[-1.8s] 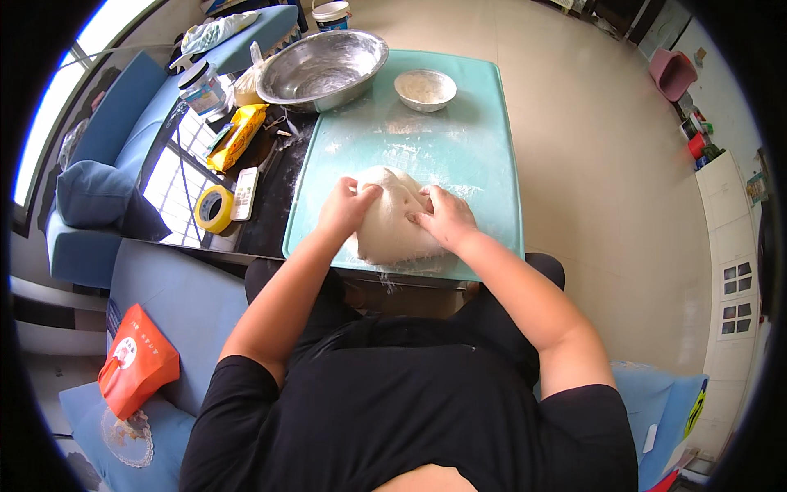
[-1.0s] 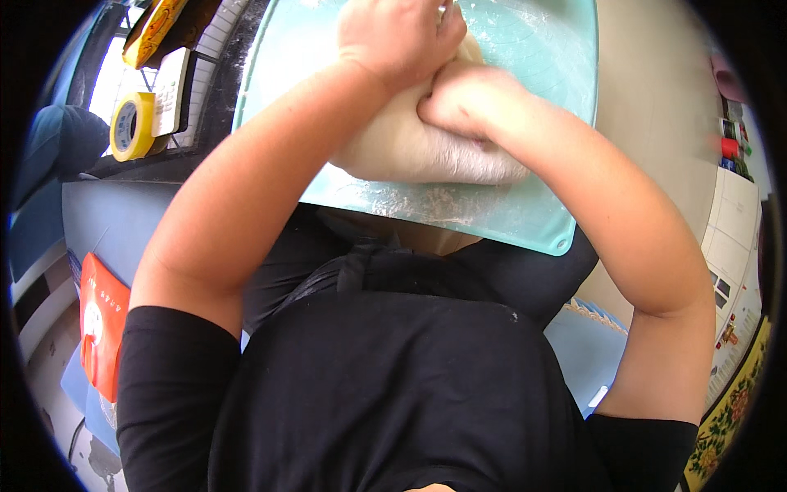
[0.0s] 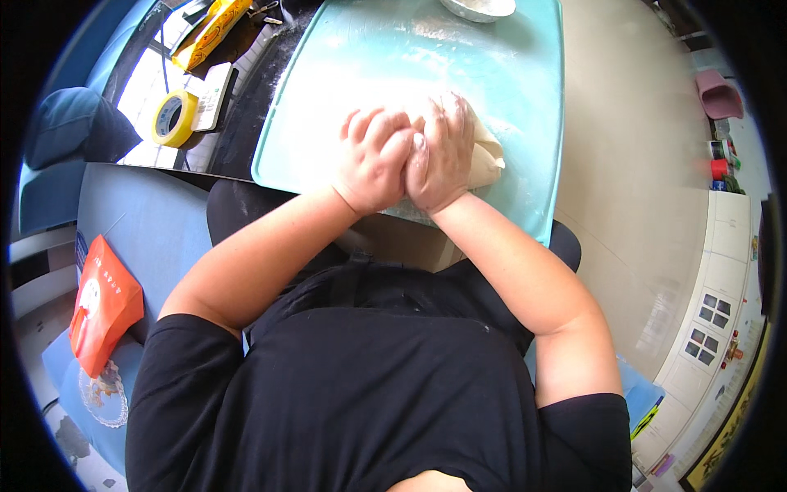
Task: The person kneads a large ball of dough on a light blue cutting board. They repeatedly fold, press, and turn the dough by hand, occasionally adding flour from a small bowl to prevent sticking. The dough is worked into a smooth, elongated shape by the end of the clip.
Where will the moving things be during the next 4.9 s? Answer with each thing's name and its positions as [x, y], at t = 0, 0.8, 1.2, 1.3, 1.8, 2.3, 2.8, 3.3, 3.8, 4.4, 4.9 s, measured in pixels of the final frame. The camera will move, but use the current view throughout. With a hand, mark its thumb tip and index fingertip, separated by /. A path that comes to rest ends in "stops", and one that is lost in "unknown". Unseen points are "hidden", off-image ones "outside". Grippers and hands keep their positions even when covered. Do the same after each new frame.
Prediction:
large white dough: [424, 148] [419, 93] [425, 89] [419, 83] [422, 82] [424, 69] [420, 76] [422, 94] [383, 118] [387, 108] [404, 116]
left hand: [417, 149]/[420, 129] [435, 14]/[422, 15] [406, 36]/[402, 20] [371, 51]/[364, 31] [382, 123]/[378, 88] [427, 66]/[421, 41] [405, 115]/[415, 70] [375, 136]/[399, 117] [427, 120]/[430, 90] [449, 122]/[441, 107] [375, 37]/[370, 32]
right hand: [411, 134]/[423, 107] [444, 25]/[441, 24] [309, 212]/[304, 172] [329, 214]/[321, 172] [475, 169]/[470, 157] [435, 151]/[437, 133] [455, 140]/[474, 100] [492, 107]/[490, 66] [390, 134]/[386, 121] [384, 134]/[367, 118] [388, 113]/[384, 84]

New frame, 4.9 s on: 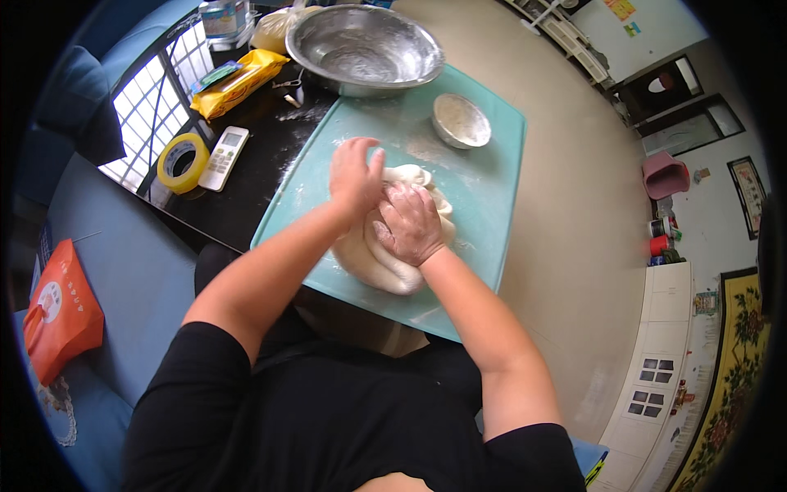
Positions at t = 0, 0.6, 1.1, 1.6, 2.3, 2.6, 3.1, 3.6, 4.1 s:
large white dough: [391, 231] [404, 256] [401, 228] [402, 212] [403, 216] [406, 190] [407, 198] [418, 246] [409, 192]
left hand: [378, 153]/[374, 146] [412, 244]/[403, 225] [411, 180]/[407, 166] [420, 154]/[405, 154] [388, 223]/[395, 200] [411, 151]/[407, 140] [412, 137]/[404, 129] [401, 248]/[409, 221] [422, 139]/[412, 137]
right hand: [376, 224]/[377, 199] [417, 244]/[440, 218] [422, 181]/[429, 172] [434, 157]/[443, 154] [393, 229]/[404, 204] [418, 153]/[422, 149] [425, 160]/[431, 159] [402, 254]/[417, 228] [432, 149]/[432, 151]

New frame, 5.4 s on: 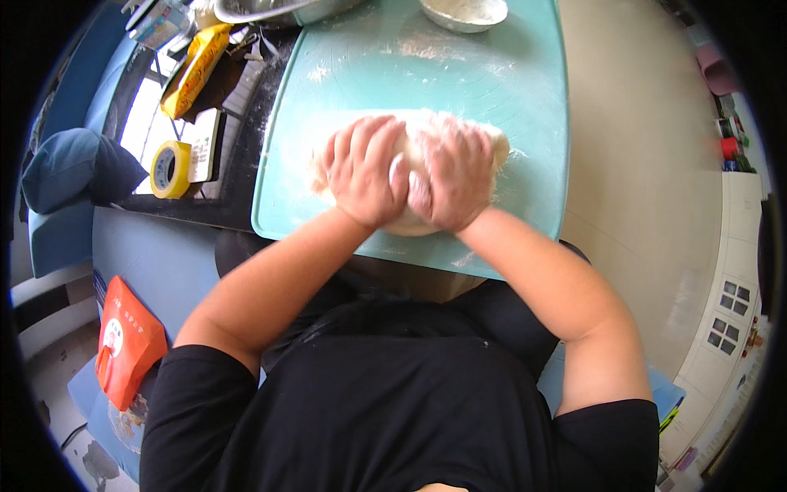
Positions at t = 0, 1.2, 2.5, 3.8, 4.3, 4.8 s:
large white dough: [409, 166] [421, 167] [412, 167] [418, 118] [390, 131] [390, 79]
left hand: [405, 157]/[401, 124] [414, 179]/[409, 138] [417, 182]/[424, 146] [427, 70]/[413, 60] [358, 136]/[345, 100] [349, 34]/[338, 41]
right hand: [411, 176]/[417, 132] [422, 186]/[442, 141] [425, 189]/[436, 155] [434, 75]/[448, 70] [401, 152]/[413, 109] [430, 48]/[433, 33]

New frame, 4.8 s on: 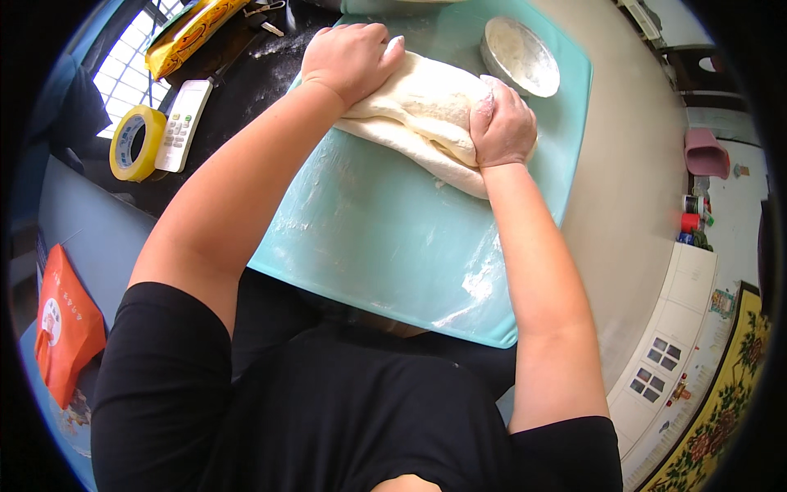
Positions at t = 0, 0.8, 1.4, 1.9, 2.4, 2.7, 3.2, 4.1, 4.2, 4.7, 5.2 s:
large white dough: [421, 113] [405, 213] [387, 219] [391, 225] stops
small flour bowl: [519, 57] [519, 57] [519, 57] [519, 57] [493, 43] [493, 65] [494, 84] [518, 67] [539, 57] [518, 71] [534, 73]
left hand: [397, 45]/[377, 46] [413, 216]/[406, 164] [327, 201]/[321, 155] [329, 210]/[322, 162] stops
right hand: [476, 97]/[484, 80] [416, 230]/[457, 186] [367, 205]/[391, 158] [495, 91]/[501, 77] [497, 91]/[505, 75] [483, 91]/[491, 90] [460, 86]/[461, 81] [514, 99]/[514, 94] [530, 94]/[530, 92] [521, 114]/[515, 106] [530, 112]/[526, 102]

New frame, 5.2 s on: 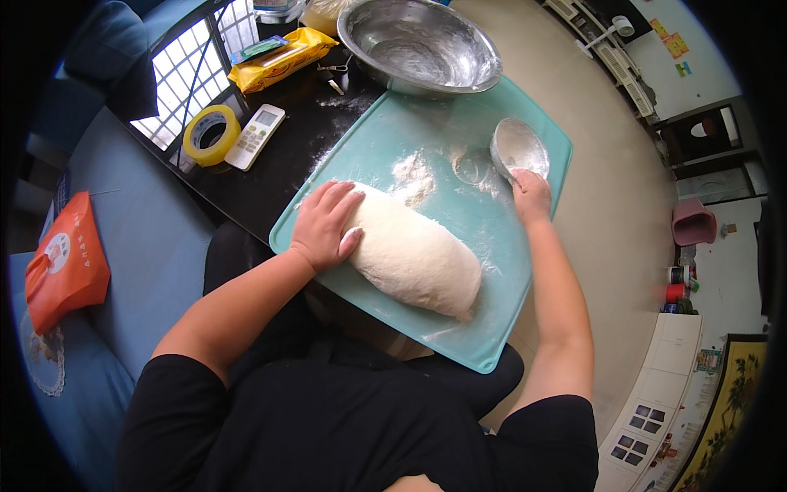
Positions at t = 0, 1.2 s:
right hand: [514, 183]/[512, 175] [478, 217]/[482, 193]

